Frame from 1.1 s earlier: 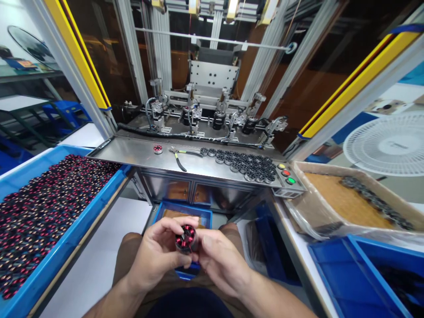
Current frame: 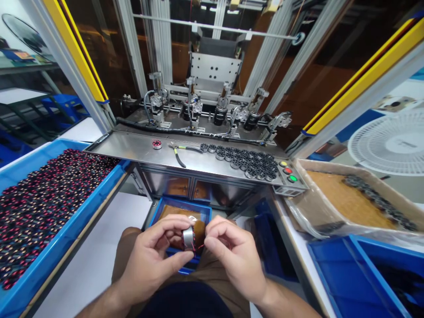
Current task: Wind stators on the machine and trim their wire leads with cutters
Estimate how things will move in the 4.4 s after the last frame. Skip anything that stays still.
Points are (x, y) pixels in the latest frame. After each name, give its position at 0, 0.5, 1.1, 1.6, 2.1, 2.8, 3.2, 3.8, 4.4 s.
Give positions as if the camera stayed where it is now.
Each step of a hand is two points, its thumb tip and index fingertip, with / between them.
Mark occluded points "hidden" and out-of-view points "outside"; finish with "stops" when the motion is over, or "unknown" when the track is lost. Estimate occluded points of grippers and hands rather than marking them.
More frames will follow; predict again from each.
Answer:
red-wound stator: (188, 238) (187, 253) (175, 252) (135, 222) (128, 223) (159, 219) (163, 226) (160, 228) (159, 230)
green and black wire cutters: (180, 151) (180, 151) (180, 151) (180, 151) (180, 152) (193, 250) (187, 255) (189, 258) (183, 258)
left hand: (190, 251)/(189, 227) (180, 266)/(191, 236) (171, 256)/(185, 241) (137, 232)/(132, 212) (122, 224)/(122, 214) (157, 224)/(160, 206) (164, 236)/(164, 214) (156, 232)/(157, 217) (155, 237)/(157, 227)
right hand: (206, 237)/(212, 248) (209, 249)/(199, 251) (189, 260)/(182, 262) (177, 161)/(181, 146) (176, 153)/(179, 150) (199, 275)/(184, 235) (195, 280)/(176, 238) (197, 276)/(177, 239) (190, 275)/(172, 238)

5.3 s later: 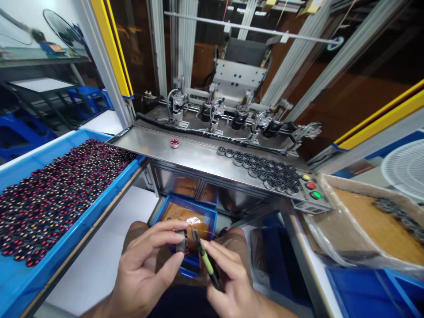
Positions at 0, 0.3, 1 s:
green and black wire cutters: (205, 259) (217, 255) (211, 284)
left hand: (175, 251)/(181, 242) (174, 250)/(175, 232) (171, 250)/(179, 248)
right hand: (210, 280)/(194, 240) (220, 279)/(208, 238) outside/(200, 268)

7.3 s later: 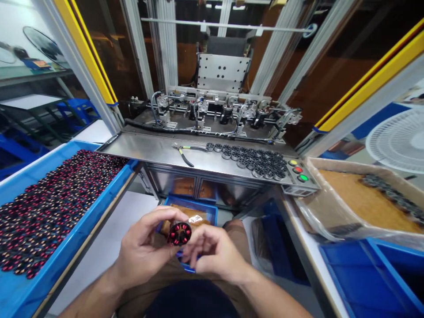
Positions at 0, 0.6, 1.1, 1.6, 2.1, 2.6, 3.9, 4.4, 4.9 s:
red-wound stator: (180, 233) (179, 226) (178, 232) (187, 238) (188, 239) (186, 241) (179, 242) (176, 239) (176, 240)
left hand: (180, 244)/(174, 215) (178, 236)/(175, 207) (188, 248)/(175, 206) (183, 250)/(178, 215) (186, 250)/(191, 228) (187, 275)/(191, 227) (184, 249)/(185, 227) (183, 244)/(181, 224) (180, 246)/(181, 226)
right hand: (195, 271)/(192, 248) (207, 253)/(199, 247) (193, 255)/(204, 265) (192, 241)/(204, 240) (198, 241)/(203, 244) (198, 233)/(201, 242) (188, 244)/(192, 236) (195, 233)/(196, 227) (194, 235)/(196, 245)

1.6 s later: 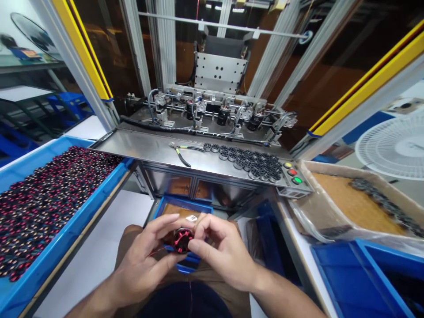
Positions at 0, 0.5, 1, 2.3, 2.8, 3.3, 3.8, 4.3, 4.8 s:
red-wound stator: (183, 239) (184, 240) (182, 243) (175, 244) (172, 241) (172, 242) (166, 243) (166, 240) (176, 254)
left hand: (178, 251)/(174, 216) (181, 252)/(187, 230) (183, 278)/(187, 229) (180, 250)/(181, 229) (178, 246)/(177, 225) (175, 248)/(177, 228) (171, 250)/(177, 229) (173, 247)/(175, 224) (182, 272)/(192, 242)
right hand: (188, 243)/(201, 242) (194, 244)/(200, 246) (195, 235)/(197, 244) (184, 246)/(188, 237) (191, 235)/(193, 229) (190, 237)/(192, 248) (185, 247)/(179, 244) (185, 254)/(182, 242) (179, 293)/(178, 271)

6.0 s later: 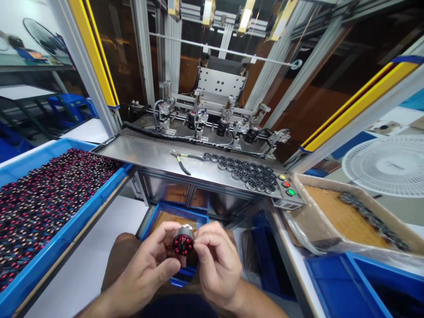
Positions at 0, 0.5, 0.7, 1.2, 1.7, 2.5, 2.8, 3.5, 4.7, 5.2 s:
red-wound stator: (184, 241) (182, 234) (182, 237) (183, 241) (184, 248) (186, 252) (184, 251) (192, 252) (196, 244) (196, 253)
left hand: (179, 259)/(185, 230) (167, 245)/(181, 229) (169, 250)/(167, 234) (179, 253)/(183, 237) (184, 263)/(177, 233) (178, 263)/(177, 236) (176, 264)/(177, 238) (190, 259)/(195, 244) (196, 258)/(202, 241) (196, 237)/(209, 268)
right hand: (199, 243)/(194, 249) (200, 236)/(194, 245) (197, 234)/(194, 245) (199, 245)/(193, 251) (193, 238)/(192, 253) (196, 239)/(194, 251) (196, 238)/(195, 251) (205, 270)/(213, 240) (213, 248)/(206, 249) (213, 250)/(207, 255)

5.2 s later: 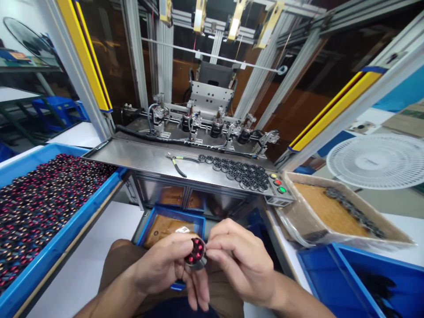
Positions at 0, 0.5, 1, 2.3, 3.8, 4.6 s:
red-wound stator: (195, 252) (192, 256) (196, 248) (193, 232) (193, 240) (193, 258)
left hand: (194, 237)/(208, 266) (191, 227)/(210, 258) (188, 257)/(187, 220) (192, 244)/(189, 225) (191, 253)/(194, 228) (181, 268)/(199, 245)
right hand: (211, 248)/(206, 253) (209, 246)/(206, 252) (211, 235)/(209, 244) (203, 245)/(206, 262) (210, 245)/(211, 253) (214, 253)/(208, 257)

